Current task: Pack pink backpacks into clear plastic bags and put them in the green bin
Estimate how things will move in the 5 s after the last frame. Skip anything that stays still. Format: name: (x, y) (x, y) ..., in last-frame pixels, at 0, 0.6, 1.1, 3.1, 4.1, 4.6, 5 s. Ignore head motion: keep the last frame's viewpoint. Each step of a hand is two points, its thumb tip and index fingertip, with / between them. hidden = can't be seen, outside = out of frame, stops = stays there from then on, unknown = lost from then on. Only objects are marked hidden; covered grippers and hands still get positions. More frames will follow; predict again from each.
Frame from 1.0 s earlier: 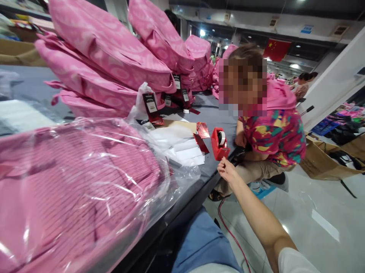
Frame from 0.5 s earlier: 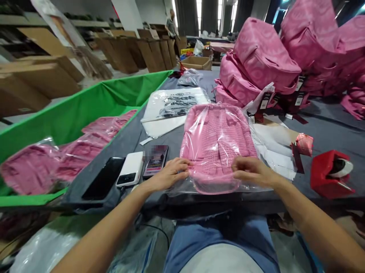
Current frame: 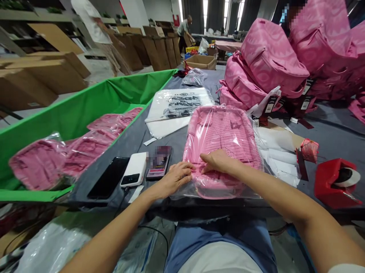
pink backpack wrapped in clear plastic: (221, 149) (220, 146) (224, 151) (116, 113) stops
pink backpack: (273, 55) (273, 55) (273, 55) (273, 55) (304, 34) (257, 120) (241, 147)
left hand: (193, 176)/(194, 180) (193, 176)/(193, 177) (201, 188)/(207, 176) (222, 151)/(222, 144) (218, 153)/(220, 145) unknown
right hand: (202, 173)/(204, 165) (201, 201)/(195, 189) (278, 195)/(272, 194) (225, 137)/(225, 138) (321, 24)/(318, 41) (280, 162)/(256, 169) (287, 168)/(283, 171)

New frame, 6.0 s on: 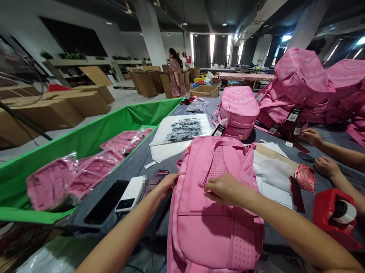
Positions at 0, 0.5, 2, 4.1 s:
pink backpack: (216, 201) (216, 203) (212, 196) (215, 186)
right hand: (206, 196)/(210, 197) (196, 188)/(195, 188) (197, 264)/(183, 240) (210, 215)/(215, 217)

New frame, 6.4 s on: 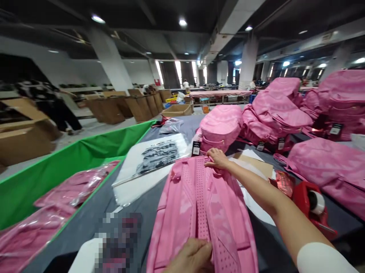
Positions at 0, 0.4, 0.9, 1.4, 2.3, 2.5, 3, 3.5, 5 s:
pink backpack: (201, 220) (197, 209) (197, 228) (198, 231) (193, 217) (194, 212) (194, 207) (196, 214) hidden
right hand: (203, 166)/(205, 157) (203, 166)/(203, 158) (203, 179)/(201, 170) (202, 179)/(203, 172) (199, 197)/(199, 186) (200, 203)/(198, 191) (200, 199)/(195, 195) outside/(200, 269) (141, 183)/(145, 177)

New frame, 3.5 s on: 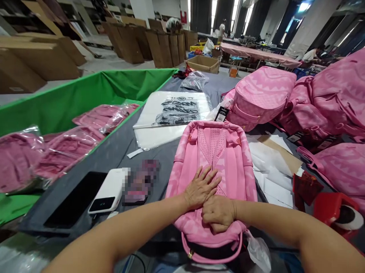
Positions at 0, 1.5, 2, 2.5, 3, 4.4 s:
pink backpack: (212, 182) hidden hidden (199, 161) (203, 229) (203, 229)
clear plastic bag: hidden (178, 110) (180, 112) (169, 104) (187, 110) (206, 144)
right hand: (206, 227)/(206, 223) (161, 133)/(165, 128) (162, 131)/(165, 128) (182, 80)/(186, 81) (250, 91)/(252, 93) (247, 125)/(246, 129)

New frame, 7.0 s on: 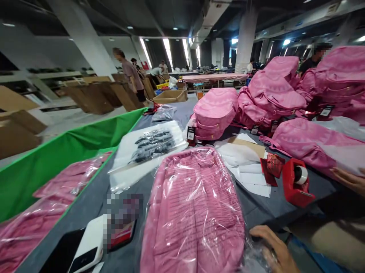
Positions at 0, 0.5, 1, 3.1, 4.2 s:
pink backpack: (194, 212) (188, 201) (188, 182) stops
clear plastic bag: (195, 212) (188, 202) (188, 194) stops
right hand: (261, 246)/(248, 238) (233, 218)/(238, 225) (245, 222)/(260, 235) (250, 248)/(248, 238) outside

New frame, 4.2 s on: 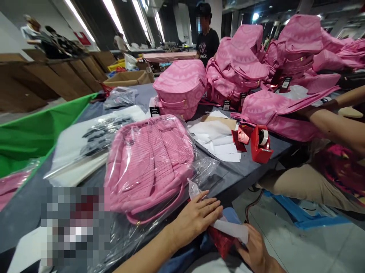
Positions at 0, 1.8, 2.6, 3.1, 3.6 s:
clear plastic bag: (151, 174) (155, 170) (161, 174) (169, 175) (171, 173)
right hand: (240, 234)/(233, 228) (230, 166)/(227, 165) (237, 185)/(242, 183) (240, 184)/(241, 175) (240, 182)/(242, 178)

